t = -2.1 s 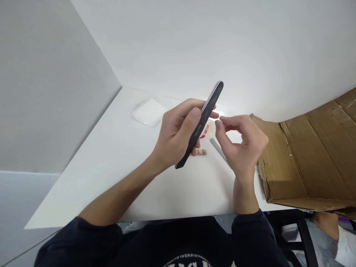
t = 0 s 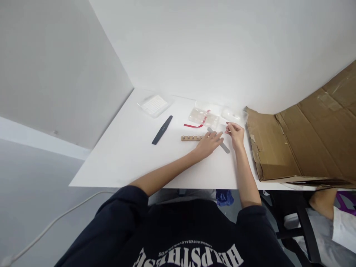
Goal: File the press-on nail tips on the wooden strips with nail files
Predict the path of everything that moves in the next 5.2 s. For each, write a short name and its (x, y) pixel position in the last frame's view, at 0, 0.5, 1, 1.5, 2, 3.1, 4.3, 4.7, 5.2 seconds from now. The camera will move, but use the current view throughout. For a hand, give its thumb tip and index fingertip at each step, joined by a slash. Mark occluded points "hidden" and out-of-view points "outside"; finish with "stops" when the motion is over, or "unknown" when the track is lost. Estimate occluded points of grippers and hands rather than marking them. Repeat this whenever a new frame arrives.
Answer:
gray nail buffer: (220, 141) (212, 145) (202, 144) (201, 145) (203, 145) (202, 146) (203, 145) (203, 145) (199, 141)
small press-on nail tip: (227, 123) (227, 124) (210, 134) (202, 140) (203, 139) (203, 139) (206, 137) (210, 135) (219, 134)
left hand: (213, 142)/(222, 140) (211, 148)/(216, 143) (204, 137)/(208, 136) (201, 136)/(206, 135) (202, 137)/(207, 135) (202, 138)/(206, 136) (203, 137)/(209, 135) (203, 137)/(210, 135) (199, 134)/(205, 131)
right hand: (228, 123)/(227, 123) (227, 126)/(228, 125) (212, 136)/(211, 135) (205, 142)/(200, 140) (206, 141)/(203, 139) (207, 142)/(201, 139) (209, 139)/(205, 138) (212, 136)/(213, 134) (220, 137)/(219, 134)

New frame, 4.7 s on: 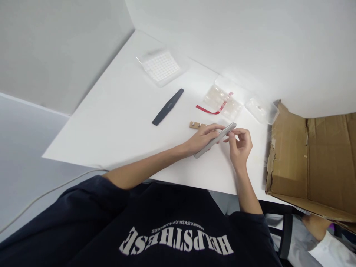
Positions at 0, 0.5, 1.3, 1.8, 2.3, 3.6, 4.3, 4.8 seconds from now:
gray nail buffer: (215, 140) (212, 134) (245, 137) (243, 137) (240, 139) (220, 152) (220, 151) (224, 149)
small press-on nail tip: (229, 132) (236, 129) hidden hidden hidden (219, 136) stops
left hand: (219, 132)/(228, 130) (215, 126)/(222, 123) (220, 132)/(224, 135) (224, 132)/(226, 133) (220, 140)/(223, 142) (224, 131)/(217, 139) (224, 134)/(219, 135) (224, 135)/(217, 138)
right hand: (231, 133)/(232, 131) (237, 133)/(236, 128) (261, 123)/(250, 125) (259, 123)/(247, 125) (251, 123)/(242, 127) (217, 141)/(222, 133) (220, 140)/(222, 129) (225, 138)/(226, 129)

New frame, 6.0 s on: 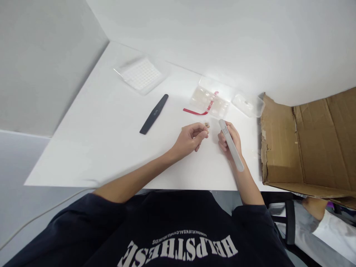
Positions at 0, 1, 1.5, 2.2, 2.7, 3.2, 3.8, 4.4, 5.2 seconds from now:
gray nail buffer: (231, 145) (210, 151) (213, 149) (213, 147) (214, 146) (212, 150) (214, 147) (210, 151) (214, 148)
right hand: (226, 124)/(222, 124) (210, 140)/(212, 132) (213, 139)/(213, 130) stops

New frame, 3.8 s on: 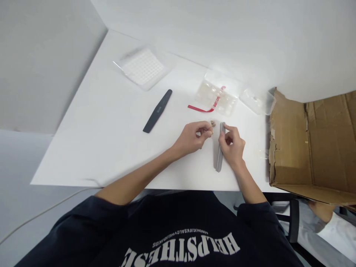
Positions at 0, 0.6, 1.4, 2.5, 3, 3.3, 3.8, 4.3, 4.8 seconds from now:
gray nail buffer: (220, 148) (217, 152) (221, 149) (218, 153) stops

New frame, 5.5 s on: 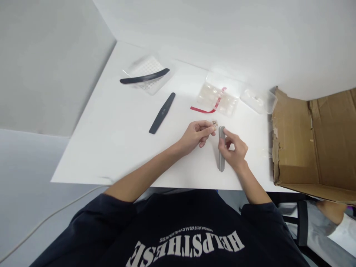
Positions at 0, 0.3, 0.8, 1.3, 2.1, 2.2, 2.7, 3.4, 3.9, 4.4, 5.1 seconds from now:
small press-on nail tip: (215, 128) (216, 128) (217, 133) (215, 129) (215, 127) (216, 132) (217, 137) (217, 131) (216, 128) stops
left hand: (220, 128)/(213, 132) (219, 129)/(214, 132) (220, 133)/(215, 135) (219, 131)/(215, 133) (218, 128)/(214, 131) (219, 133)/(216, 135) (214, 137)/(215, 142) (216, 131)/(216, 134) (217, 129)/(215, 133) stops

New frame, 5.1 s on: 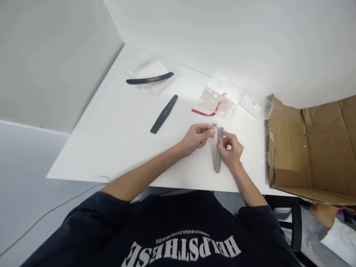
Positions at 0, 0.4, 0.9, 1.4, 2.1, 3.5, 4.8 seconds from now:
gray nail buffer: (219, 151) (220, 150) (219, 151) (225, 143) (227, 142) (221, 139) (226, 137)

